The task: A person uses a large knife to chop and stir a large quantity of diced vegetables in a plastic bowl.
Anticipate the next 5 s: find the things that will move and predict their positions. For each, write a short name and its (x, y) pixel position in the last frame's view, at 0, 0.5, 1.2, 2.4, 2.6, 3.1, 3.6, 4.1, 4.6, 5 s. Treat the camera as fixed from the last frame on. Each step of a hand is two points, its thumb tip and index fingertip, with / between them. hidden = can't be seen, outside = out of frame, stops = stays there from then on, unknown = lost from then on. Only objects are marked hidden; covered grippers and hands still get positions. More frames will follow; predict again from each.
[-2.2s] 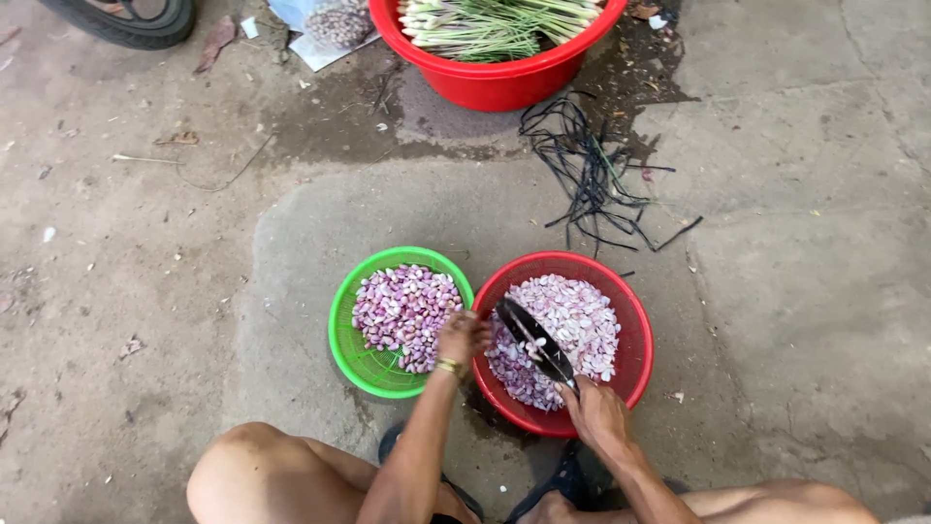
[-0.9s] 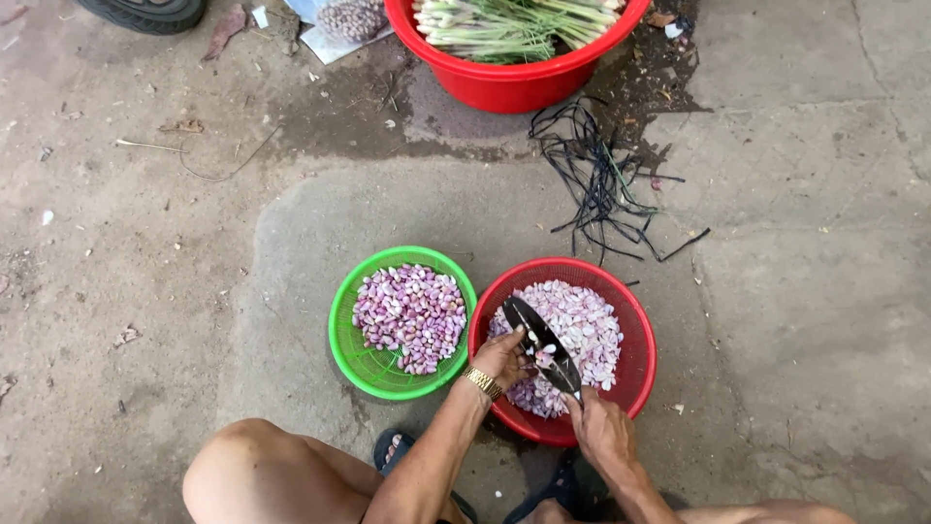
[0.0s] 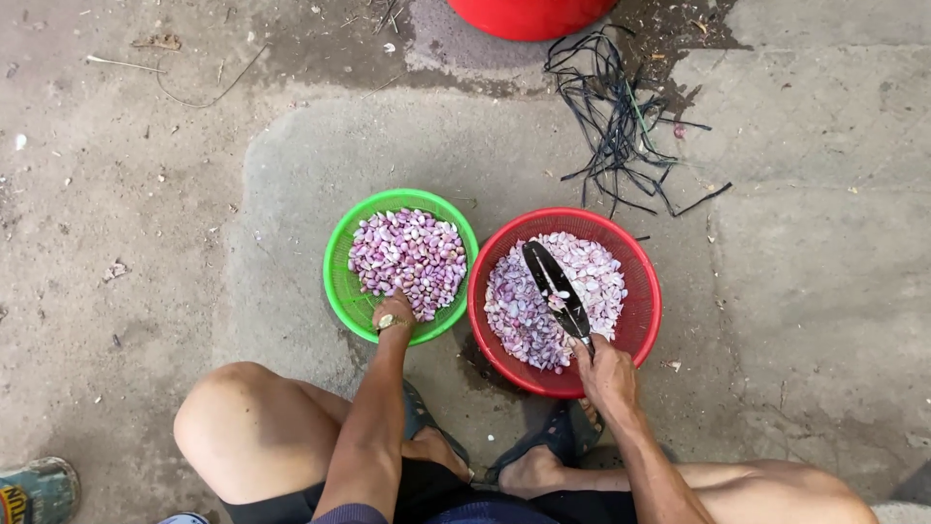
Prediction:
left hand: (403, 291)/(400, 300) (418, 308)/(413, 308) (461, 268)/(468, 270) (530, 282)/(528, 294) (540, 280)/(536, 290) (545, 303)/(543, 306) (432, 312)/(424, 313) (436, 314)/(421, 314) (496, 273)/(497, 287) (503, 277)/(510, 288)

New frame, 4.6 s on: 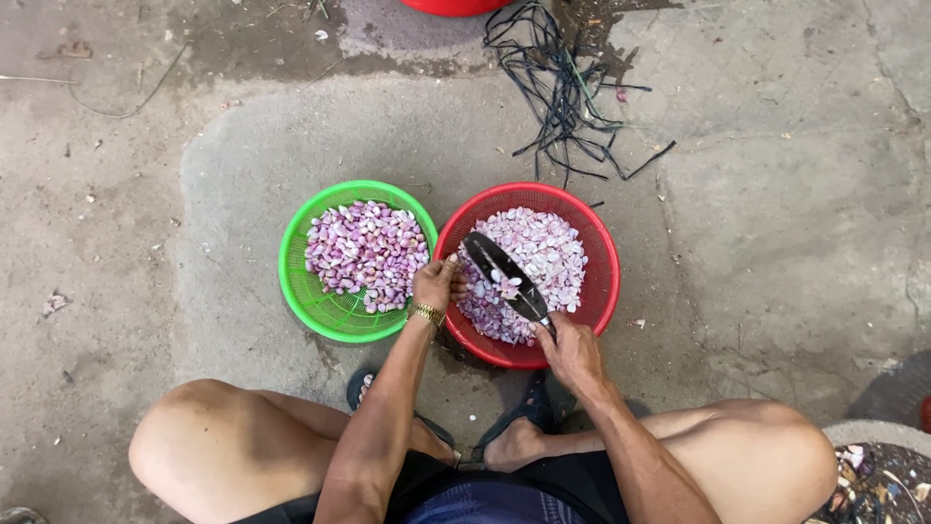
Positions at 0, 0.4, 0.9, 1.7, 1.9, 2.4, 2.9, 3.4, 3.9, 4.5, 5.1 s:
large black slicing knife: (508, 278) (505, 282) (508, 277) (512, 276) (515, 274) (497, 284) (506, 278) (514, 270) (510, 274) (522, 265) (513, 273)
left hand: (456, 257)/(459, 271) (464, 261)/(472, 270) (487, 267)/(483, 276) (403, 303)/(391, 301) (398, 292)/(395, 296) (443, 242)/(455, 249) (488, 270)/(488, 278) (497, 266)/(496, 275) (490, 262)/(489, 275) (404, 284)/(405, 285) (401, 275)/(400, 281)

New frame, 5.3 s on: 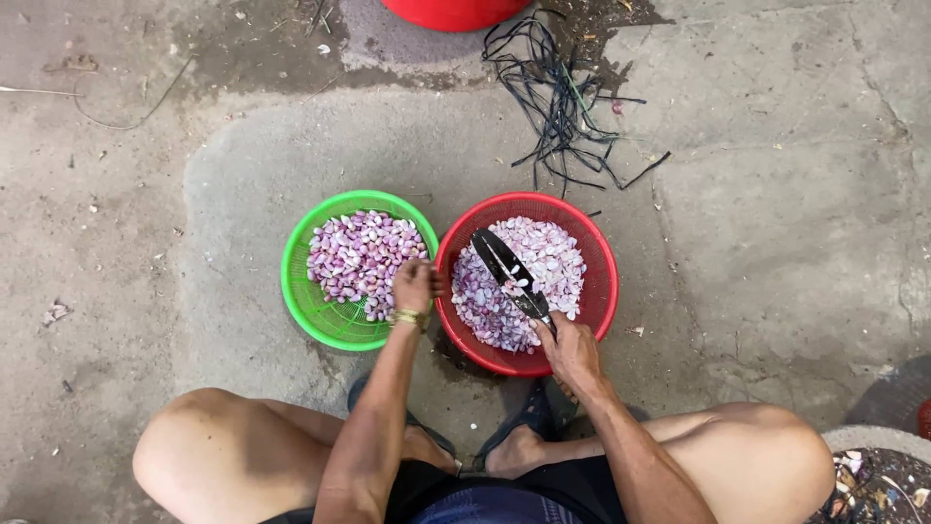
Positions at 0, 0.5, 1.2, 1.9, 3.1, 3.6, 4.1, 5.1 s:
large black slicing knife: (512, 275) (508, 290) (521, 275) (504, 291) (513, 279) (499, 306) (506, 292) (506, 288)
left hand: (427, 265)/(433, 264) (460, 260)/(464, 266) (498, 275)/(501, 281) (487, 273)/(477, 282) (405, 263)/(405, 273) (448, 262)/(458, 272) (474, 270)/(478, 278) (489, 272)/(487, 284)
right hand: (538, 325)/(546, 325) (535, 338)/(544, 341) (540, 328)/(551, 336) (533, 341)/(542, 344) (538, 330)/(547, 339) (528, 352)/(540, 351) (529, 343)/(542, 351) (533, 337)/(545, 344)

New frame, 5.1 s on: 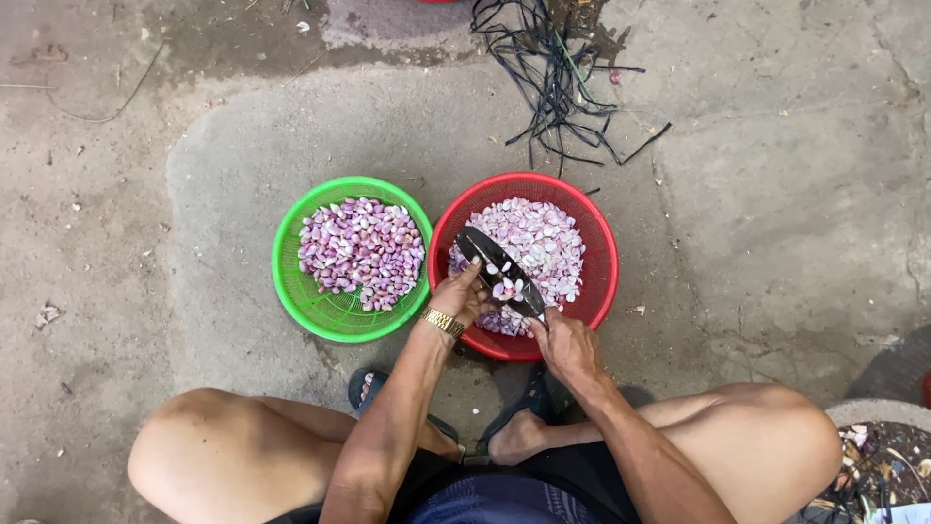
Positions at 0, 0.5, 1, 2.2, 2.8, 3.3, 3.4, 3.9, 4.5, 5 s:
left hand: (485, 258)/(484, 270) (402, 274)/(404, 273) (402, 294)/(393, 296) (482, 255)/(482, 263) (382, 258)/(370, 266) (390, 296)/(379, 298) (397, 279)/(394, 286) (463, 251)/(463, 255) (480, 254)/(486, 264) (461, 257)/(469, 264)

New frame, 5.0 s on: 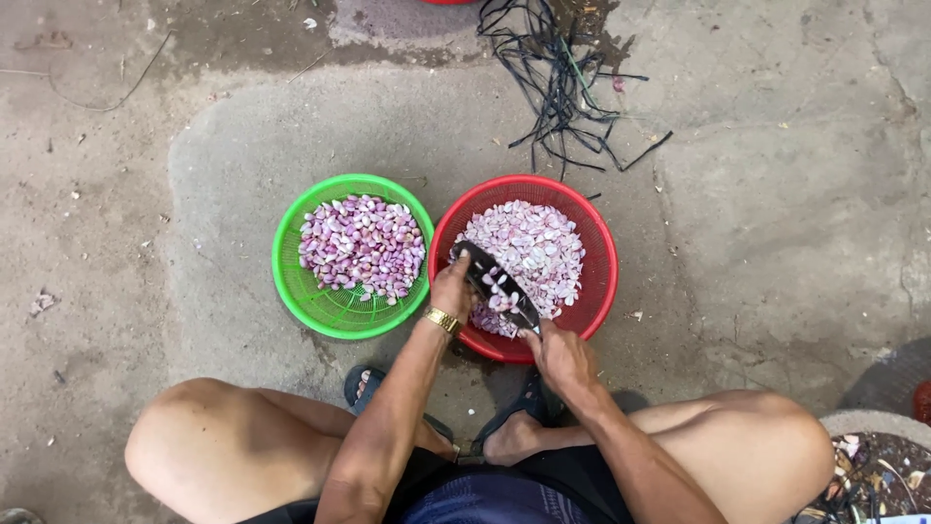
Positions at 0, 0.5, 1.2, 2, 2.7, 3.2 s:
large black slicing knife: (498, 287) (500, 282) (500, 278) (518, 261) (511, 271) (507, 271)
left hand: (460, 259)/(468, 266) (475, 263)/(474, 275) (479, 263)/(476, 279) (427, 258)/(419, 255) (404, 284)/(398, 289) (450, 243)/(462, 250)
right hand: (524, 337)/(536, 339) (527, 332)/(540, 337) (526, 330)/(540, 336) (540, 311)/(549, 319) (537, 316)/(546, 317) (531, 325)/(539, 324)

